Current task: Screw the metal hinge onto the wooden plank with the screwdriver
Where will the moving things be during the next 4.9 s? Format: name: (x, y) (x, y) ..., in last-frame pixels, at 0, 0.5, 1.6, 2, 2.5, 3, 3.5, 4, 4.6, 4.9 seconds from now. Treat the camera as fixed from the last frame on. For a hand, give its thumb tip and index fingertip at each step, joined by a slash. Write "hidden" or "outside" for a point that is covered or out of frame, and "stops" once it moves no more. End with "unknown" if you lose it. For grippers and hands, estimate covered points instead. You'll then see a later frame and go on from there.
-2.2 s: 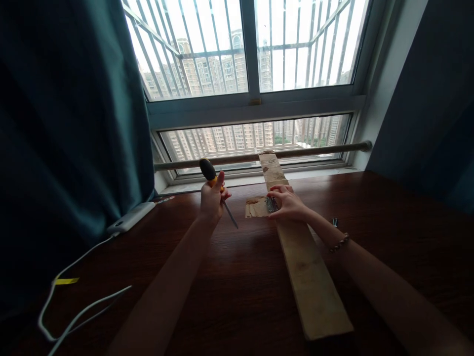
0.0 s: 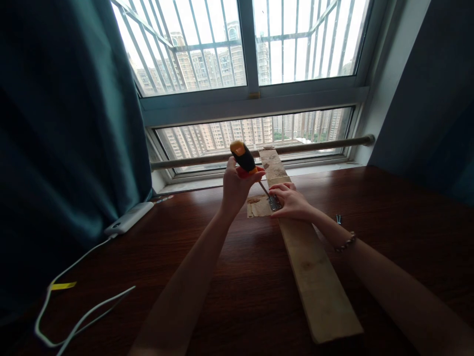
black and yellow screwdriver: (249, 166) (247, 173) (244, 171) (254, 168) (222, 154) (217, 153) (231, 169) (237, 171) (240, 171) (244, 167)
left hand: (265, 174)/(251, 164) (266, 173)/(258, 174) (261, 169)/(255, 170) (265, 173)/(257, 158) (232, 156)/(221, 144) (227, 153)/(215, 144) (240, 162)/(230, 159) (248, 164)/(239, 162) (250, 165)/(240, 163) (258, 163)/(248, 160)
right hand: (272, 217)/(267, 195) (271, 218)/(268, 196) (272, 218)/(269, 196) (272, 218)/(269, 196) (271, 218)/(268, 196) (271, 218)/(267, 195) (292, 181)/(287, 185) (289, 189)/(284, 197) stops

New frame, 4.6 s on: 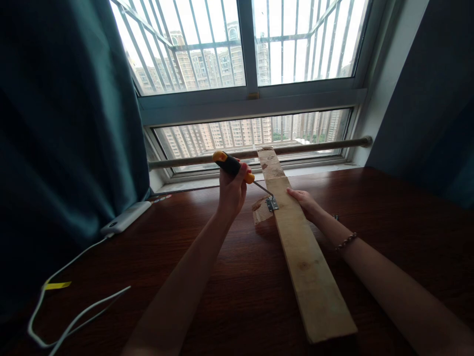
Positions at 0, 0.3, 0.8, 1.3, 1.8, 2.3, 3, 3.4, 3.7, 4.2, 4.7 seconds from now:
black and yellow screwdriver: (238, 171) (242, 167) (255, 157) (269, 159) (267, 159) (269, 160) (276, 163) (277, 160) (271, 160) (277, 160) (247, 149)
left hand: (247, 166)/(238, 163) (255, 164)/(245, 160) (270, 153)/(262, 156) (278, 163)/(268, 148) (280, 159)/(267, 156) (283, 164)/(275, 159) (284, 168)/(279, 158) (279, 161)/(283, 161) (283, 165)/(276, 160) (278, 165)/(281, 149) (243, 142)/(252, 143)

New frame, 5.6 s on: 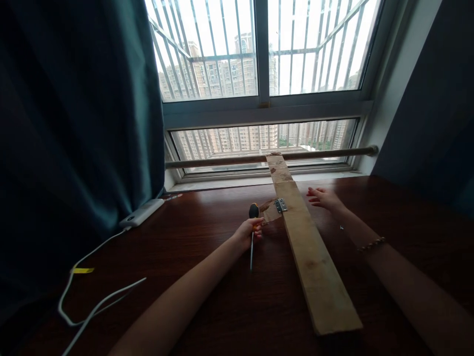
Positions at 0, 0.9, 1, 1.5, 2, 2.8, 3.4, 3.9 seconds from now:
small metal screw: hidden (343, 221) (342, 220) (328, 211) (279, 204) stops
right hand: (307, 189)/(308, 194) (342, 219)/(342, 220) (342, 220)/(343, 221) (329, 208)/(330, 207) (280, 204)/(277, 202) (281, 208)/(275, 207) (316, 192)/(317, 196) (338, 222)/(340, 220)

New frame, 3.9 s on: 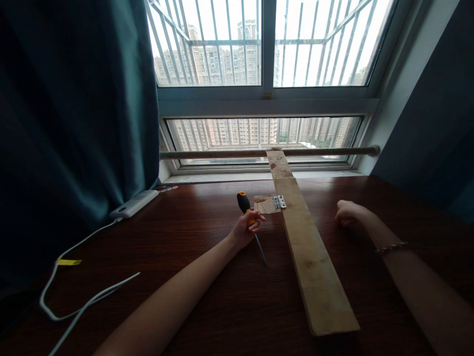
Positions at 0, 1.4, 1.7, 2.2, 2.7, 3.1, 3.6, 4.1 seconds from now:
black and yellow screwdriver: (250, 217) (250, 217) (249, 217) (250, 216) (248, 219) (214, 164) (251, 163) (251, 166)
small metal screw: (339, 222) (283, 203) hidden hidden hidden hidden hidden hidden
left hand: (259, 212)/(257, 215) (259, 212)/(257, 215) (259, 212)/(258, 215) (259, 212)/(257, 213) (250, 204)/(256, 215) (226, 150)/(225, 168) (266, 156)/(261, 170) (265, 157)/(262, 170)
right hand: (337, 222)/(339, 220) (282, 211)/(284, 184) (279, 214)/(275, 184) (278, 214)/(274, 183) (278, 214)/(275, 191) stops

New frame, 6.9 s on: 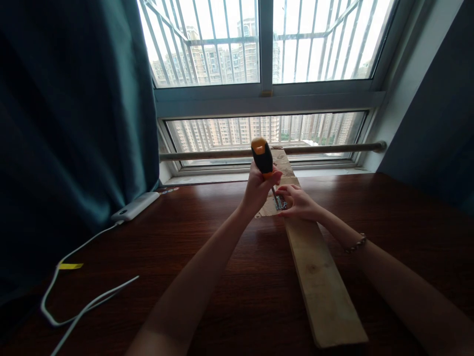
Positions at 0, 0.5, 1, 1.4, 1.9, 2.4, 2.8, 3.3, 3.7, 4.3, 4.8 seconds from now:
black and yellow screwdriver: (266, 168) (274, 162) (273, 167) (274, 165) (269, 167) (272, 162) (269, 156) (264, 156) (267, 159) (271, 164) (273, 167)
left hand: (283, 173)/(274, 173) (274, 168)/(280, 163) (282, 173)/(275, 169) (275, 170)/(281, 173) (280, 174)/(275, 171) (276, 171)/(279, 163) (278, 170)/(271, 159) (277, 166)/(272, 160) (278, 168)/(275, 163) (285, 171)/(279, 164) (291, 174)/(280, 168)

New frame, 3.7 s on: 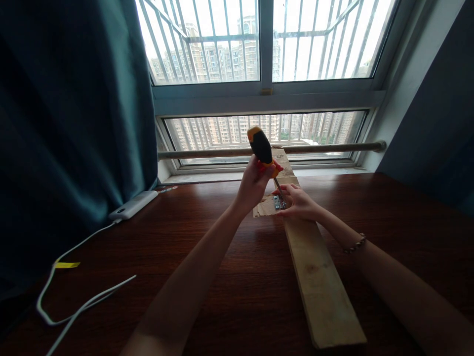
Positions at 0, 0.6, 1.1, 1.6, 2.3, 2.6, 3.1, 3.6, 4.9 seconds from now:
black and yellow screwdriver: (266, 157) (270, 163) (272, 166) (280, 164) (277, 171) (285, 162) (299, 159) (292, 161) (296, 165)
left hand: (277, 167)/(274, 162) (284, 170)/(278, 163) (290, 173)/(279, 166) (292, 178)/(283, 166) (294, 180)/(288, 174) (301, 168)/(292, 167) (320, 168)/(311, 167) (310, 175)/(304, 167) (317, 180)/(317, 171)

